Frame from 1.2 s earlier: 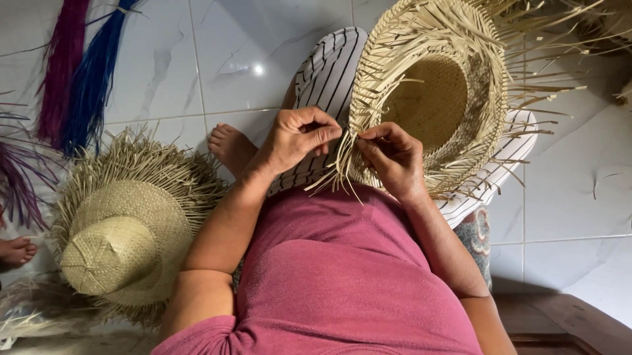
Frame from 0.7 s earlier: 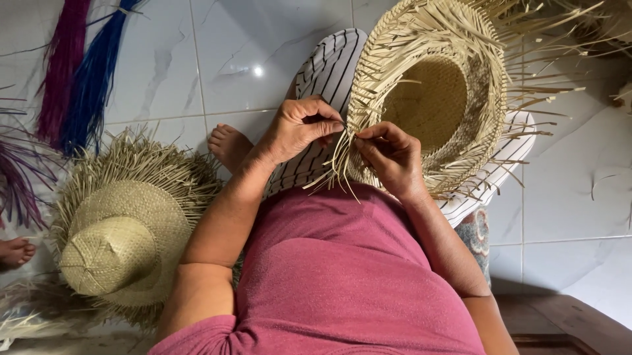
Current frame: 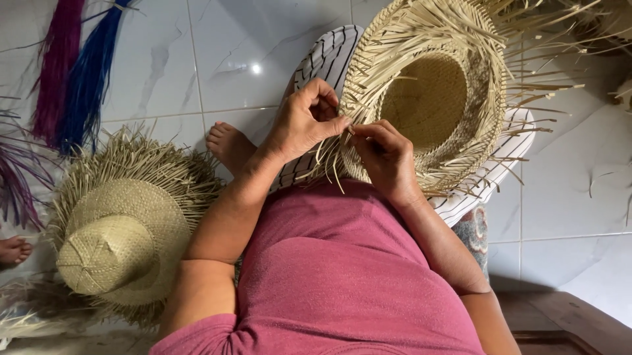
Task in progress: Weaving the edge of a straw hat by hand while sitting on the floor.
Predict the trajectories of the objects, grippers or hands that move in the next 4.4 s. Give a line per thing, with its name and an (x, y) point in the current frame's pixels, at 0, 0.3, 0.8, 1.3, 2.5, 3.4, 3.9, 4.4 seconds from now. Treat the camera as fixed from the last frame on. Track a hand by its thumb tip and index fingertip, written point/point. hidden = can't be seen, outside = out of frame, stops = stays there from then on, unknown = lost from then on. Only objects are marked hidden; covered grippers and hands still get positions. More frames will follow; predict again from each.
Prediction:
left hand: (348, 120)/(335, 104) (322, 104)/(313, 96) (342, 115)/(339, 121) (314, 99)/(322, 115) (333, 117)/(333, 108) (339, 120)/(336, 112) (332, 130)/(340, 120) (335, 132)/(344, 123)
right hand: (351, 138)/(350, 131) (354, 138)/(350, 126) (359, 143)/(343, 125) (370, 161)/(351, 136) (363, 144)/(351, 128) (362, 148)/(350, 133) (362, 146)/(351, 137) (358, 142)/(350, 138)

